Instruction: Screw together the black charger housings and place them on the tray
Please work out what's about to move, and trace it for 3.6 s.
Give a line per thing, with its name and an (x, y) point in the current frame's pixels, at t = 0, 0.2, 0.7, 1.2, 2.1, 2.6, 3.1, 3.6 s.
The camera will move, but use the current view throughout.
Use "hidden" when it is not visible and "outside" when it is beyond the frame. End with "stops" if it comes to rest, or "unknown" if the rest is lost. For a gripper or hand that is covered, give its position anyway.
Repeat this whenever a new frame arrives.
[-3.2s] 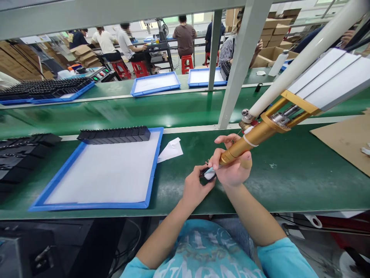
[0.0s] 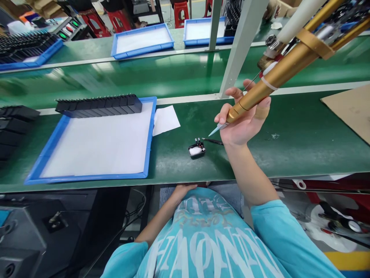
gold glue dispenser with blue nozzle: (306, 53) (306, 51) (305, 52) (306, 51) (305, 51) (305, 51) (306, 50) (299, 57)

